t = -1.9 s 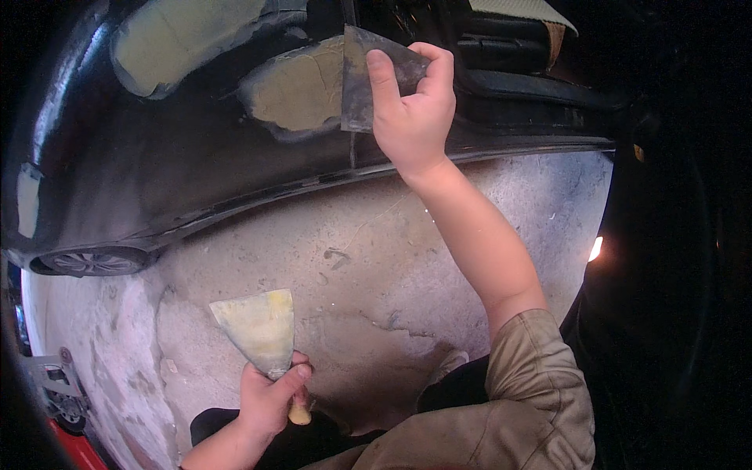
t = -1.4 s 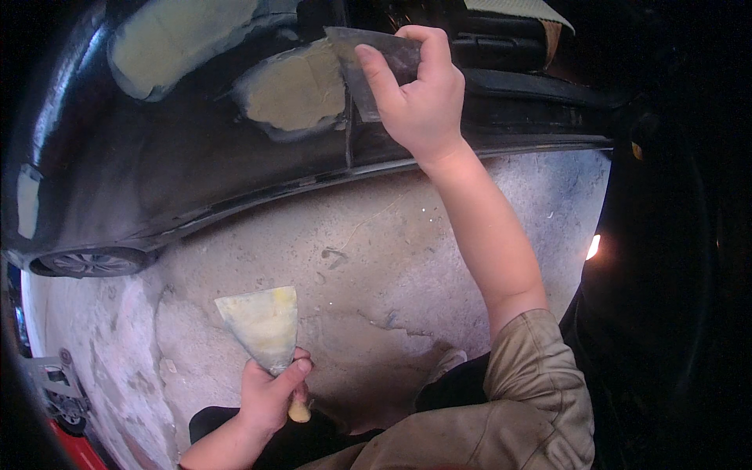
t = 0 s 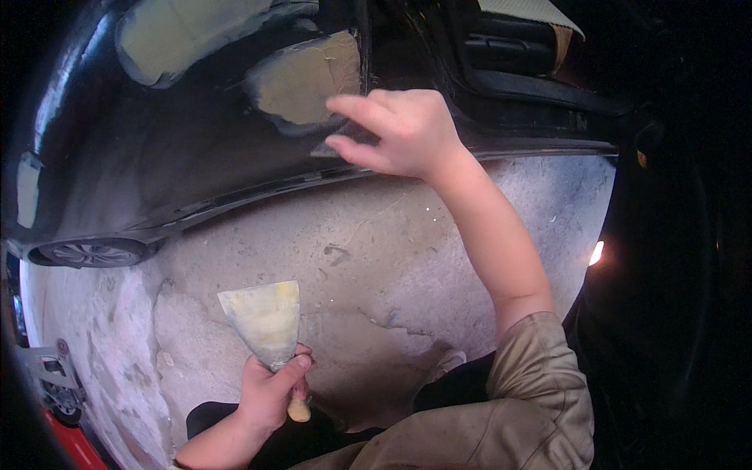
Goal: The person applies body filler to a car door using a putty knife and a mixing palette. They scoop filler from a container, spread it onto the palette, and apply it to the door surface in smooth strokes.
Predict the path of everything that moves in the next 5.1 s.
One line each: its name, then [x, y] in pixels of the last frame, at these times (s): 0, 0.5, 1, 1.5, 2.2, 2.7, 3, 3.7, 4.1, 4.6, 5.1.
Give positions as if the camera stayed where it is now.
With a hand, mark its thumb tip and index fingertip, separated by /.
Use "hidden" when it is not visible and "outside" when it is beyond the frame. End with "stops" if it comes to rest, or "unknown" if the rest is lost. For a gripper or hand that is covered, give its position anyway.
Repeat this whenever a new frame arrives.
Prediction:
flat rectangular metal scraper: [343, 140] [343, 146] [340, 150] [336, 147] [336, 162] [334, 167] [333, 171] [336, 187] [340, 183] [357, 164] [359, 170]
left hand: [303, 360]/[305, 354] [303, 359]/[305, 353] [306, 363]/[307, 357] [308, 368]/[309, 360] [308, 369]/[311, 364] [308, 369]/[310, 363] [309, 370]/[310, 363] [309, 371]/[310, 367] stops
right hand: [341, 138]/[333, 96] [333, 150]/[324, 101] [326, 153]/[319, 98] [328, 147]/[328, 99] [331, 160]/[324, 112] [330, 165]/[321, 118] [330, 170]/[320, 124] [335, 181]/[321, 136] [342, 181]/[330, 137] [357, 167]/[363, 115] [356, 170]/[355, 119]

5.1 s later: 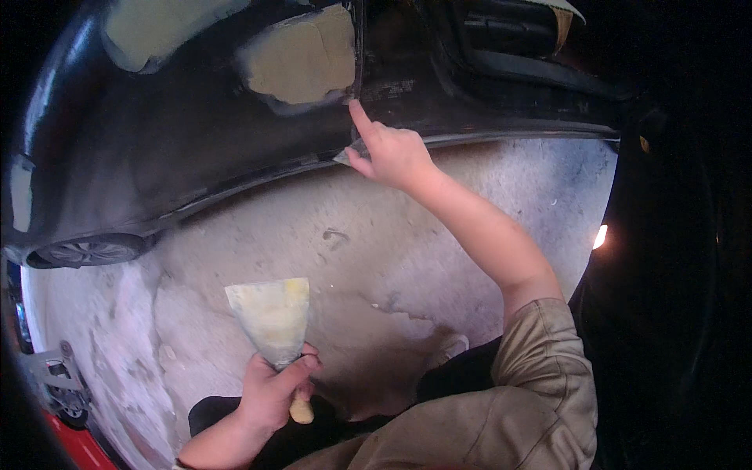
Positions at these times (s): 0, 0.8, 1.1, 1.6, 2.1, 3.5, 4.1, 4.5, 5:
flat rectangular metal scraper: [356, 150] [366, 148] [360, 141] [360, 141] [359, 139] [359, 142] [359, 141] [355, 133] [354, 133]
left hand: [308, 360]/[310, 357] [293, 367]/[293, 360] [297, 368]/[298, 360] [299, 368]/[299, 363] [301, 367]/[301, 360] [302, 367]/[303, 365] [304, 367]/[303, 363] [304, 369]/[303, 365] [308, 372]/[307, 367]
right hand: [354, 151]/[351, 98] [353, 121]/[377, 120] [353, 109]/[376, 109] [353, 106]/[376, 110] [353, 102]/[370, 105] [354, 104]/[371, 109] [349, 102]/[367, 108] [350, 97]/[378, 96] [351, 94]/[373, 95]

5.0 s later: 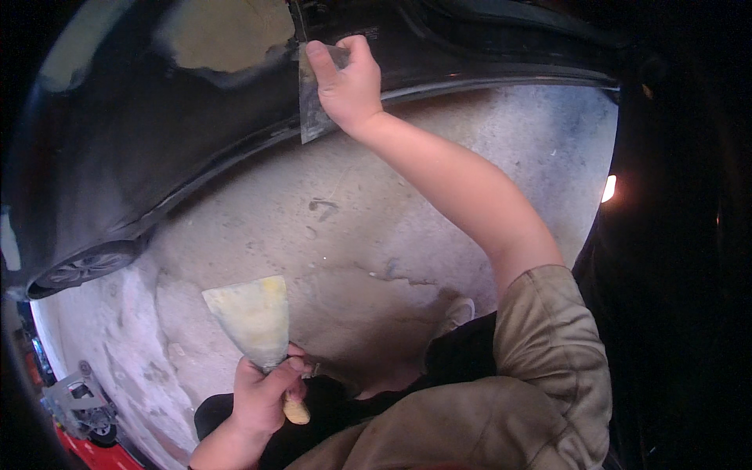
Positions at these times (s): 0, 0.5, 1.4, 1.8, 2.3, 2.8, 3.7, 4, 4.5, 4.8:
putty knife with wooden handle: [255, 324] [255, 322] [205, 313] [167, 305] [247, 292] [301, 396] hidden hidden hidden hidden
flat rectangular metal scraper: [317, 93] [308, 96] [296, 333] [299, 315] [374, 350] [416, 366] hidden hidden hidden hidden
left hand: [296, 362]/[296, 355] [294, 357]/[294, 354] [258, 320]/[255, 313] [207, 298]/[218, 301] [275, 307]/[288, 306] [307, 416]/[302, 401] unknown
right hand: [305, 50]/[336, 50] [289, 53]/[321, 54] [275, 312]/[276, 289] [286, 306]/[283, 283] [303, 268]/[307, 260] [386, 380]/[406, 367] unknown

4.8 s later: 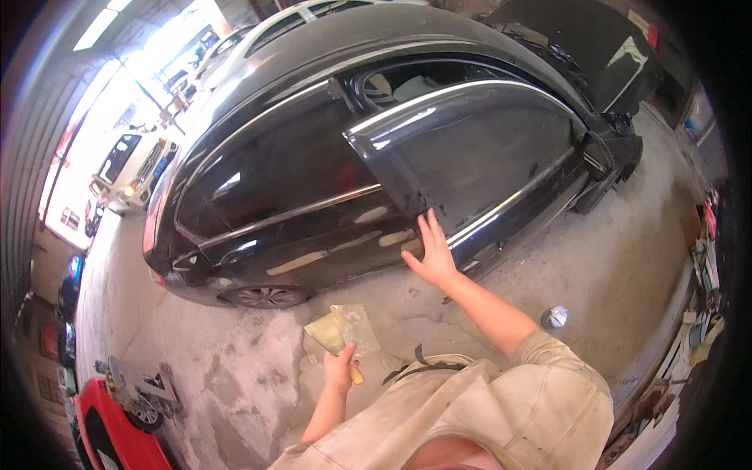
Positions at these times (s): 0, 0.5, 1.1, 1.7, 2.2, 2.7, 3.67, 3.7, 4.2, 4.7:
putty knife with wooden handle: [329, 335] [357, 320] [368, 305] [394, 317] [381, 328] [392, 325] [442, 349] [453, 352] [481, 354] [483, 353]
flat rectangular metal scraper: [358, 329] [393, 312] [445, 306] [457, 348] [468, 350] [463, 357] [509, 348] [519, 344] [527, 359] [521, 356]
left hand: [352, 345]/[346, 342] [389, 337]/[383, 336] [401, 320]/[391, 306] [437, 332]/[419, 314] [410, 333]/[401, 322] [434, 334]/[415, 319] [449, 362]/[467, 350] [448, 363]/[473, 354] [474, 358]/[467, 368] [481, 359]/[464, 362]
right hand: [406, 255]/[423, 218] [399, 333]/[399, 331] [452, 324]/[442, 326] [471, 364]/[462, 360] [480, 361]/[478, 351] [479, 368]/[477, 355] [521, 354]/[521, 339] [523, 352]/[524, 335] [536, 364]/[530, 352] [541, 368]/[529, 353]

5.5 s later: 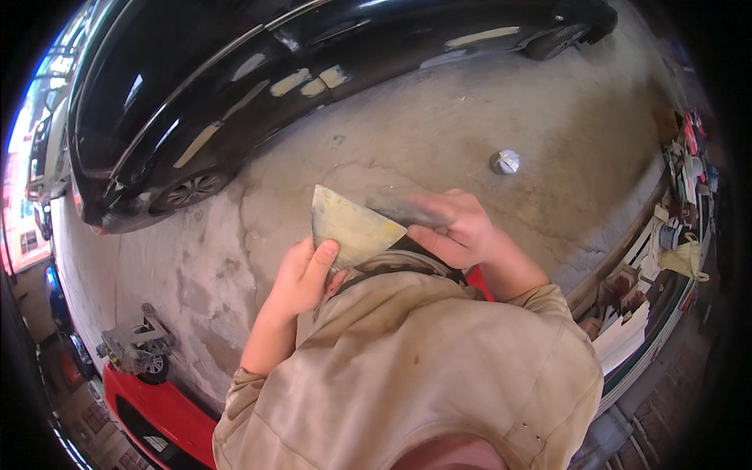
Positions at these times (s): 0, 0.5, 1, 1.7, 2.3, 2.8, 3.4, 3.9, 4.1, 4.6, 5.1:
putty knife with wooden handle: [348, 230] [276, 264] [225, 289] [186, 307] [207, 322] [197, 311] [212, 299] [204, 298] [212, 290] [227, 324] [237, 347]
flat rectangular metal scraper: [405, 211] [319, 243] [246, 262] [204, 310] [202, 327] [206, 345] [204, 328] [205, 284] [209, 333] [205, 317] [206, 305]
left hand: [329, 240]/[346, 249] [263, 277]/[286, 283] [214, 296]/[233, 306] [180, 315]/[202, 318] [200, 328]/[218, 330] [197, 323]/[211, 320] [228, 328]/[237, 324] [221, 319]/[192, 302] [228, 322]/[223, 305] [237, 340]/[235, 330] [226, 352]/[243, 363]
right hand: [418, 228]/[399, 200] [358, 262]/[313, 241] [259, 283]/[247, 269] [216, 322]/[200, 311] [222, 334]/[198, 331] [226, 346]/[200, 346] [232, 333]/[198, 333] [239, 308]/[210, 297] [241, 343]/[211, 341] [230, 323]/[203, 318] [202, 306]/[216, 316]

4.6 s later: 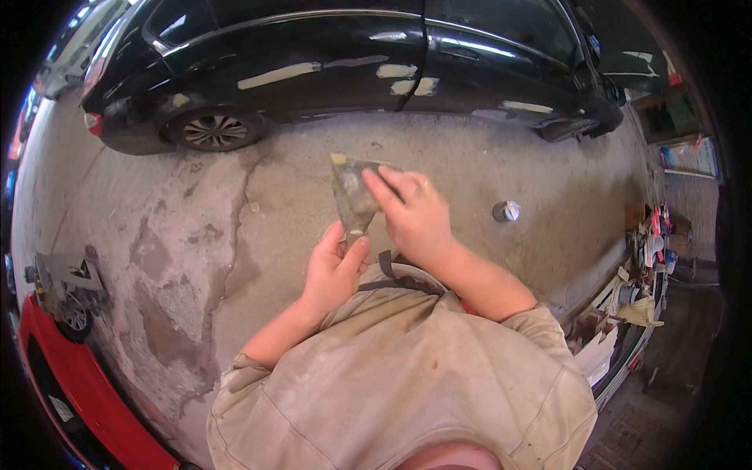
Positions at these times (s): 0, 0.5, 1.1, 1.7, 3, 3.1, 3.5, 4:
putty knife with wooden handle: [356, 216] [407, 229] [343, 178] [329, 183] [319, 188] [321, 196] [323, 188] [346, 167]
flat rectangular metal scraper: [358, 183] [406, 157] [401, 203] hidden [340, 176] [339, 179] [338, 193] [337, 213]
left hand: [363, 242]/[364, 228] [377, 237]/[390, 262] [326, 199]/[339, 216] [324, 207]/[325, 220] [330, 219]/[331, 219] [326, 225]/[325, 227] [325, 225]/[327, 213] [352, 223]/[349, 201]
right hand: [393, 203]/[372, 176] [409, 152]/[389, 183] [403, 218]/[400, 196] [402, 175]/[387, 150] [371, 199]/[349, 181] [403, 164]/[387, 141] [424, 149]/[412, 130] [376, 233]/[345, 212]

